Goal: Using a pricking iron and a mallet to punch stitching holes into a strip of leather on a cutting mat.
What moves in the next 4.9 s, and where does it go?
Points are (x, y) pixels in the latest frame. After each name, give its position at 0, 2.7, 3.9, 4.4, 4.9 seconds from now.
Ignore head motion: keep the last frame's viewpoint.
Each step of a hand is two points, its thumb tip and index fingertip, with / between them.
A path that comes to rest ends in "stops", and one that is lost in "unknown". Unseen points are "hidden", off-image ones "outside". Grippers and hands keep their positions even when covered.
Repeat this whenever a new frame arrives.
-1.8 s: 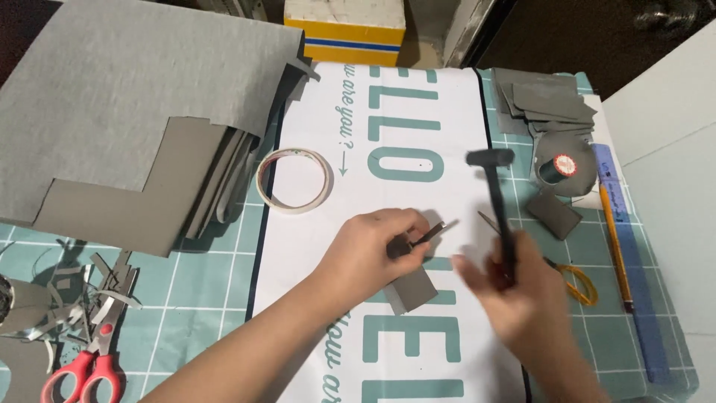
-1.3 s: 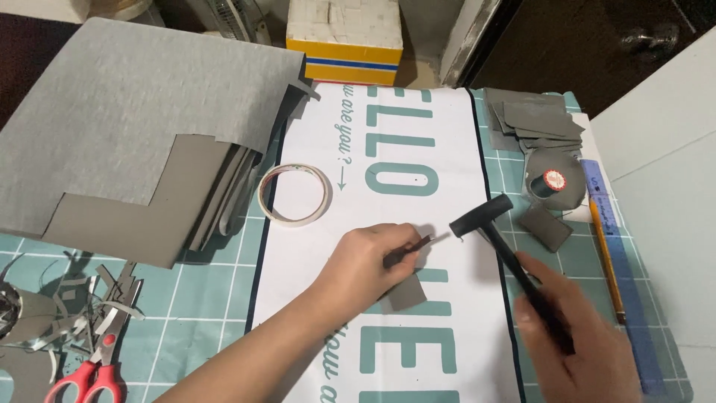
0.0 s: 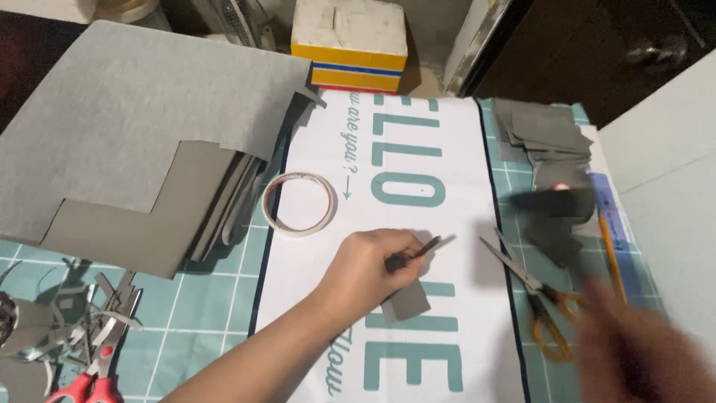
black mallet: (576, 252) (500, 270) (495, 273) (497, 273) (503, 275)
right hand: (586, 321)/(583, 281) (524, 310)/(511, 290) (526, 319)/(519, 288) (528, 318)/(522, 285) (532, 313)/(529, 281)

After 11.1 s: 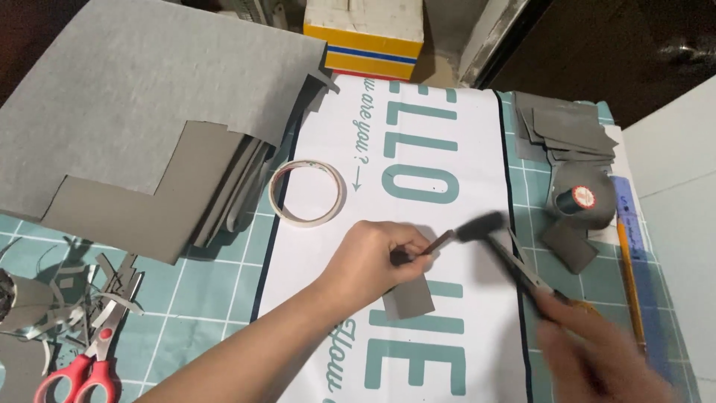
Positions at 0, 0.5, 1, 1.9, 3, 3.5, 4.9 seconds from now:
black mallet: (521, 280) (514, 269) (512, 269) (514, 272) (521, 267) (515, 269) (606, 266)
right hand: (539, 323)/(530, 297) (557, 310)/(548, 295) (544, 314)/(537, 287) (520, 312)/(511, 272) (570, 303)/(558, 299) (546, 308)/(535, 269) (533, 308)/(519, 270)

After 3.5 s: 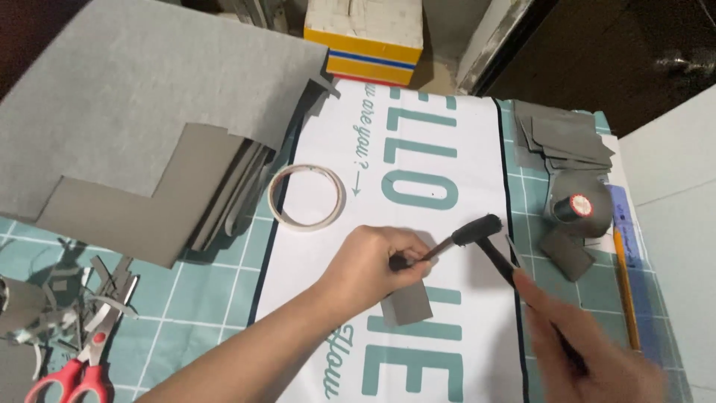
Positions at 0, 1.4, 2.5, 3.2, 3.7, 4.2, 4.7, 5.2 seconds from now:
black mallet: (514, 279) (604, 279) (572, 281) (540, 281) (686, 299) (602, 284) (505, 205) (517, 217)
metal pricking iron: (430, 254) (428, 252) (430, 260) (426, 255) (426, 256) (429, 258) (429, 253) (450, 258)
left hand: (427, 268)/(423, 270) (424, 263)/(422, 264) (427, 270)/(426, 269) (423, 265)/(419, 267) (424, 274)/(428, 261) (426, 270)/(424, 270) (423, 270)/(426, 266) (404, 248)/(404, 229)
right hand: (544, 318)/(533, 279) (532, 319)/(518, 281) (586, 331)/(571, 318) (604, 336)/(601, 345) (533, 339)/(516, 293) (589, 287)/(588, 294) (466, 268)/(504, 266) (439, 257)/(481, 263)

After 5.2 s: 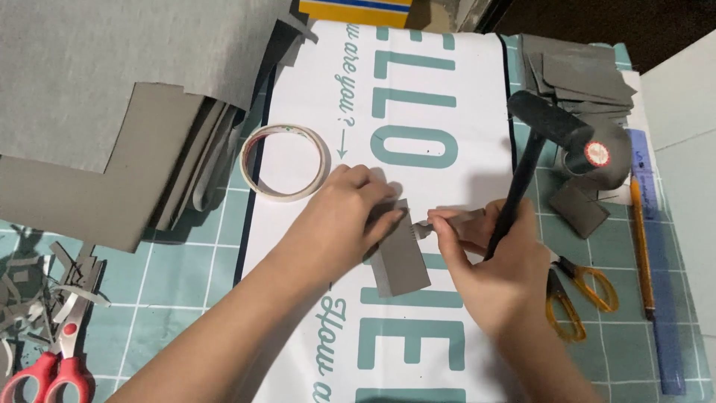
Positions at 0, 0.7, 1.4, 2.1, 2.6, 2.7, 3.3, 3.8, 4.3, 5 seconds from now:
black mallet: (525, 170) (621, 191) (588, 210) (500, 177) (542, 213) (540, 230) (539, 261) (529, 258) (517, 263) (516, 135)
metal pricking iron: (450, 221) (479, 207) (477, 214) (453, 214) (432, 218) (436, 220) (438, 221) (438, 221) (436, 222) (452, 210)
grey leather strip: (397, 251) (408, 213) (409, 214) (413, 253) (415, 262) stops
left hand: (398, 213)/(397, 192) (408, 201)/(395, 225) (406, 197)/(422, 197) (430, 215)/(446, 179) (447, 226)/(457, 209) (448, 227)/(460, 209) (448, 227)/(460, 209) (447, 229)/(456, 211) (448, 229)/(459, 212) (435, 226)/(450, 195)
right hand: (437, 220)/(484, 224) (474, 207)/(525, 227) (457, 211)/(491, 211) (434, 218)/(458, 210) (488, 251)/(512, 258) (528, 268)/(526, 269) (566, 308)/(562, 269) (561, 313)/(562, 271) (547, 318)/(546, 283) (435, 214)/(463, 182)

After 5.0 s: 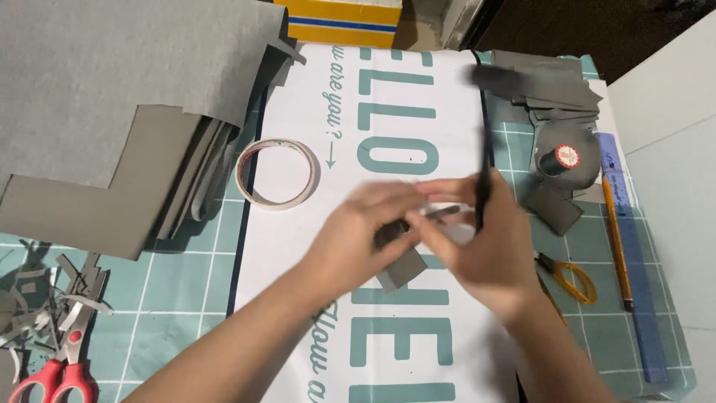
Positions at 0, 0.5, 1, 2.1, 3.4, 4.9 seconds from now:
black mallet: (486, 146) (520, 146) (528, 134) (520, 156) (516, 152) (508, 157)
metal pricking iron: (433, 216) (437, 209) (445, 203) (447, 207) (449, 208) (443, 215)
grey leather strip: (397, 261) (396, 256) (394, 247) (385, 253) (384, 240) (384, 241)
left hand: (418, 231)/(430, 202) (391, 243)/(387, 215) (393, 245)/(390, 196) (378, 260)/(379, 204) (379, 245)/(388, 207) (379, 246)/(389, 206)
right hand: (417, 220)/(442, 190) (425, 198)/(471, 197) (446, 191)/(486, 187) (444, 203)/(487, 190) (445, 204)/(486, 193) (436, 211)/(478, 198)

